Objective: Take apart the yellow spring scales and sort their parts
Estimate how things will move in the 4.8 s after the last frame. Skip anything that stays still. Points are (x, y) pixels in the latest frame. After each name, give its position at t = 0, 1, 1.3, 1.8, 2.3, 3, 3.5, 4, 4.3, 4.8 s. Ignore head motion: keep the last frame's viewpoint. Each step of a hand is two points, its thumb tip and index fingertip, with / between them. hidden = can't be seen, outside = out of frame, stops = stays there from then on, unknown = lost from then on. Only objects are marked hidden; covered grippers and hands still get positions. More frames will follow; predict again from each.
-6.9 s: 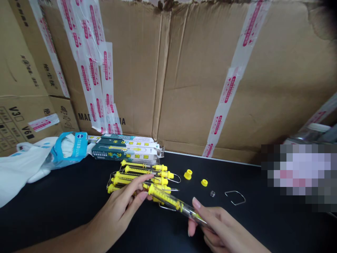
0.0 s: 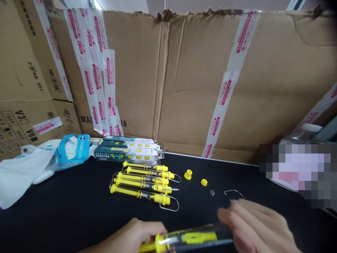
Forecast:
clear plastic scale tube: (200, 238) (186, 219) (191, 204) (193, 225) (191, 223) (210, 180) (235, 166) (233, 166) (227, 161) (216, 147)
yellow scale rod with spring: (149, 247) (151, 215) (155, 199) (158, 215) (157, 215) (144, 188) (146, 188) (147, 188) (148, 188) (149, 191)
flat yellow slotted connector: (199, 238) (181, 218) (194, 205) (196, 226) (194, 224) (177, 182) (165, 182) (166, 183) (167, 184) (170, 188)
left hand: outside (143, 221)/(155, 220) (160, 211)/(157, 198) (151, 216)/(154, 205) (145, 202)/(145, 216) (145, 185)/(148, 192) (141, 186)/(145, 193) (143, 186)/(145, 196) (144, 187)/(148, 195) (145, 189)/(149, 196)
right hand: (235, 226)/(221, 227) (211, 211)/(209, 223) (205, 189)/(220, 222) (189, 201)/(216, 244) (200, 204)/(212, 246) (230, 165)/(227, 171) (247, 155)/(253, 151) (236, 159)/(248, 143) (217, 169)/(219, 169) (208, 157)/(208, 153)

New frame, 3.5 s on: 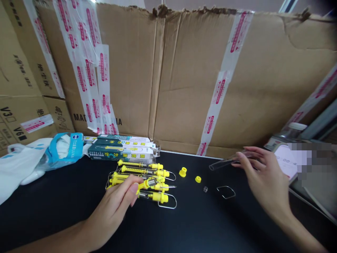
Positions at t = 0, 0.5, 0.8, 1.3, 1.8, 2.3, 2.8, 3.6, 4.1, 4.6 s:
clear plastic scale tube: (226, 163) (225, 163) (220, 158) (210, 146) (197, 147) (178, 152) (176, 151) (206, 148) (211, 145) (210, 157)
yellow scale rod with spring: (140, 187) (141, 186) (142, 187) (144, 190) (147, 195) (149, 198) (147, 198) (148, 200) (149, 202) (150, 205)
flat yellow slotted connector: (160, 181) (160, 181) (161, 182) (164, 186) (167, 195) (170, 196) (167, 195) (168, 198) (170, 201) (171, 204)
left hand: (135, 185)/(139, 192) (137, 185)/(140, 194) (137, 185)/(142, 193) (139, 187)/(144, 195) (142, 192)/(147, 197) (142, 197)/(149, 200) (142, 199)/(145, 195) (147, 200)/(149, 199) unknown
right hand: (238, 153)/(244, 149) (228, 157)/(239, 142) (210, 167)/(212, 166) (202, 156)/(202, 151) (199, 158)/(199, 153) (187, 156)/(187, 151) (185, 157)/(184, 151) (200, 158)/(200, 153) (218, 163)/(216, 158) (220, 164)/(210, 155)

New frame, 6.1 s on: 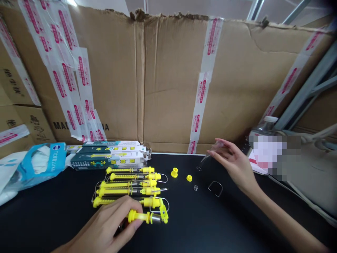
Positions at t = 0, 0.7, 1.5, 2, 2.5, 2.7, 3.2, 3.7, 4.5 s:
clear plastic scale tube: (207, 157) (201, 149) (200, 149) stops
yellow scale rod with spring: (141, 216) (141, 217) (142, 214) (142, 217) (142, 215) (142, 212) (138, 213) (136, 216) (135, 221)
flat yellow slotted connector: (163, 212) (164, 213) (164, 210) (164, 213) (168, 215) (167, 211) (164, 216) (162, 221) (171, 225)
left hand: (138, 219)/(141, 219) (137, 219)/(140, 219) (139, 217)/(141, 218) (137, 216)/(142, 220) (137, 214)/(141, 216) (138, 213)/(143, 212) (147, 238)/(152, 206) (143, 215)/(143, 219) (143, 217)/(145, 222)
right hand: (212, 152)/(215, 140) (197, 158)/(195, 153) (196, 159)/(195, 154) (206, 164)/(207, 160) (172, 215)/(165, 214) (173, 217)/(164, 207) (172, 221)/(157, 213) (165, 224)/(160, 231) (167, 210)/(182, 239)

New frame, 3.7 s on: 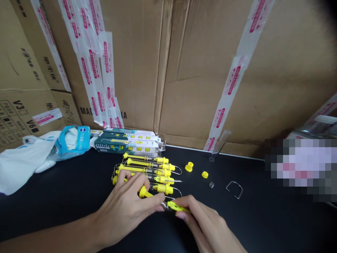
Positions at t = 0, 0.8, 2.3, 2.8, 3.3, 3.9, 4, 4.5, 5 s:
yellow scale rod with spring: (151, 197) (151, 202) (159, 196) (164, 206) (168, 194) (182, 198) (183, 196) (172, 200) (170, 212)
flat yellow slotted connector: (177, 207) (187, 213) (198, 181) stops
small metal hook: hidden hidden hidden hidden hidden (159, 192) (159, 192) (158, 202) (162, 208)
left hand: (159, 198)/(158, 202) (159, 200)/(160, 204) (155, 197)/(169, 188) (161, 212)/(173, 196) (154, 194)/(161, 191) (154, 204)/(164, 187) (153, 199)/(166, 185) (162, 216)/(170, 189) (166, 231)/(172, 198)
right hand: (180, 210)/(174, 215) (184, 198)/(197, 228) (197, 183)/(193, 180) (172, 211)/(166, 202) (183, 198)/(178, 197) (184, 201)/(182, 205) (185, 199)/(183, 201) (185, 213)/(167, 196) (161, 235)/(160, 210)

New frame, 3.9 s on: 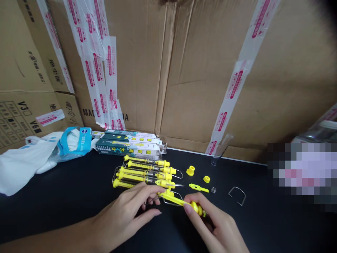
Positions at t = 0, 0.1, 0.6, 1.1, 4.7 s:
yellow scale rod with spring: (183, 204) (184, 202) (173, 205) (170, 217) hidden
small metal hook: (160, 196) (159, 196) (158, 207) (162, 214) hidden
left hand: (154, 209)/(165, 191) (153, 204)/(167, 190) (162, 222)/(171, 194) (167, 238)/(173, 203) unknown
right hand: (186, 207)/(183, 210) (187, 205)/(184, 207) (186, 219)/(168, 201) (161, 242)/(161, 216) unknown

